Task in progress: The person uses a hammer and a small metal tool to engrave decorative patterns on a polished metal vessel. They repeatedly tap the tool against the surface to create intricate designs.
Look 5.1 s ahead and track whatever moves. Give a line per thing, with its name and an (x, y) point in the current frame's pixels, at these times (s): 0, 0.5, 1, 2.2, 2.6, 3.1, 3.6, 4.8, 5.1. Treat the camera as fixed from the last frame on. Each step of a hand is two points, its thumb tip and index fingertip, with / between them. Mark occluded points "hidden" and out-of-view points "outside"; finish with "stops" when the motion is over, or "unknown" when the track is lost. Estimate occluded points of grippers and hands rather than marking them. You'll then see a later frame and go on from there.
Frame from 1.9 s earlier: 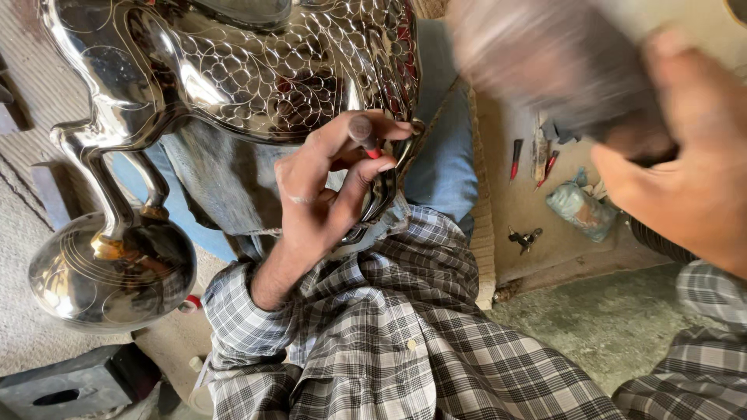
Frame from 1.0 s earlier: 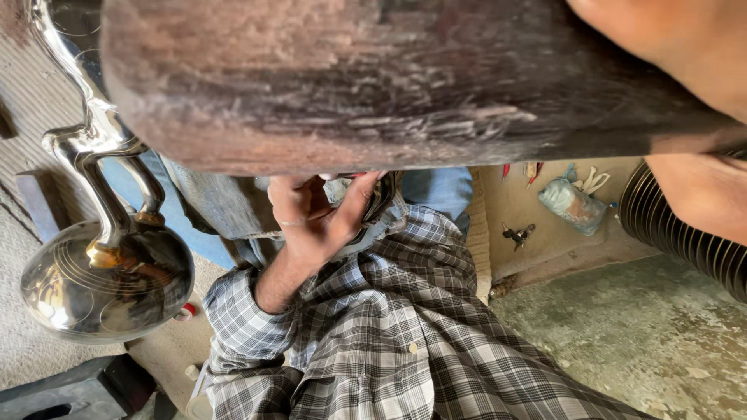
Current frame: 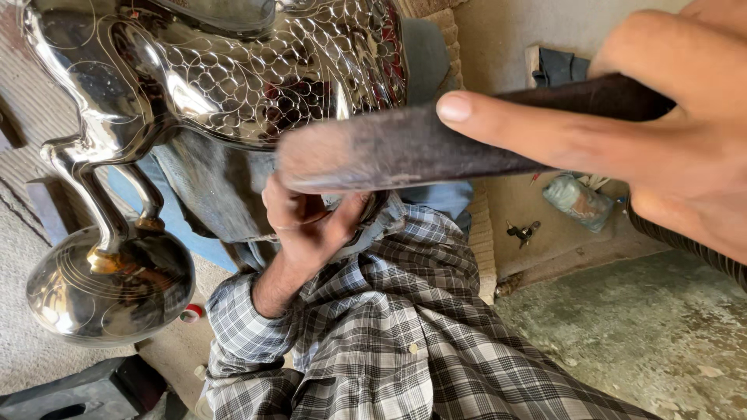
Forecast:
dark wooden mallet stick: (467, 140) (482, 114) (512, 106) (435, 125) (490, 81) (553, 113) (550, 217) (492, 125) (484, 95)
small metal chisel with red band: hidden hidden (346, 154) (346, 181) (381, 171) (413, 158) (443, 194) (362, 173) (363, 176)
left hand: (347, 200)/(314, 172) (354, 180)/(353, 157) (373, 166)/(355, 134) (359, 185)/(315, 153) (387, 174)/(377, 153) (383, 159)/(415, 139) (387, 176)/(455, 178) (380, 177)/(361, 158) (377, 181)/(353, 163)
right hand: (576, 137)/(487, 121) (559, 150)/(524, 107) (599, 140)/(553, 86) (547, 124)/(461, 93) (568, 124)/(560, 51) (556, 168)/(569, 113) (543, 204)/(591, 186) (567, 135)/(553, 107) (573, 147)/(515, 114)

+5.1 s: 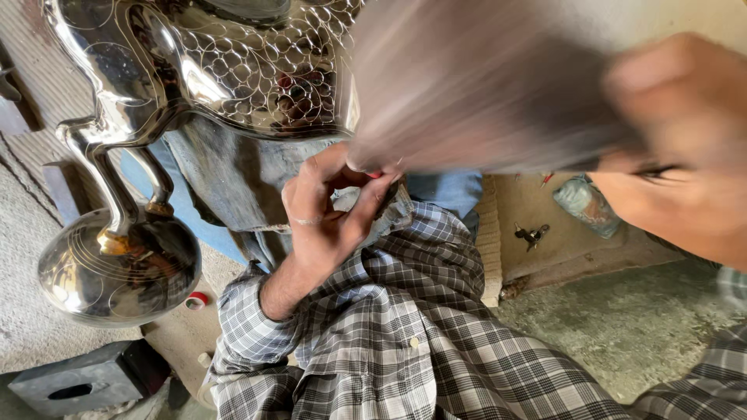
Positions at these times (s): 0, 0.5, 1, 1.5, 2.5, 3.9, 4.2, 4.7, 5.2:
dark wooden mallet stick: (502, 93) (537, 83) (506, 132) (519, 115) (467, 131) (550, 219) (547, 157) (517, 162) (693, 207)
small metal chisel with red band: (372, 173) (375, 170) (392, 173) (372, 170) (376, 185) (444, 193) (388, 172) (394, 181) (432, 190)
left hand: (386, 178)/(363, 158) (394, 178)/(377, 155) (397, 177)/(399, 150) (394, 185)/(390, 144) (390, 190)/(372, 167) (404, 181)/(454, 186) (399, 180)/(395, 150) (401, 183)/(407, 160) (376, 189)/(435, 178)
right hand: (592, 151)/(534, 114) (603, 149)/(581, 75) (597, 157)/(555, 97) (609, 143)/(574, 84) (589, 146)/(502, 106) (537, 210)/(594, 202) (580, 164)/(611, 153) (582, 173)/(605, 131) (606, 197)/(644, 191)

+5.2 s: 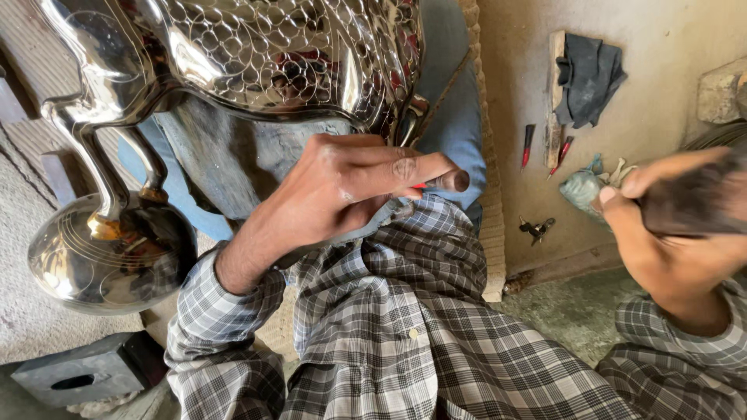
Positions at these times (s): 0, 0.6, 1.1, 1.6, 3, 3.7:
dark wooden mallet stick: (700, 201) (638, 238) (663, 151) (508, 139) outside outside
small metal chisel with red band: (432, 183) (458, 210) (412, 172) (348, 144) (417, 19) (433, 41)
left hand: (375, 182)/(434, 170) (393, 170)/(474, 194) (377, 184)/(416, 150) (377, 163)/(352, 127) (410, 51)/outside (410, 75)/outside
right hand: (610, 191)/(649, 185) (551, 220)/(569, 204) (588, 182)/(640, 154) (575, 158)/(561, 113) (624, 51)/outside (606, 91)/outside

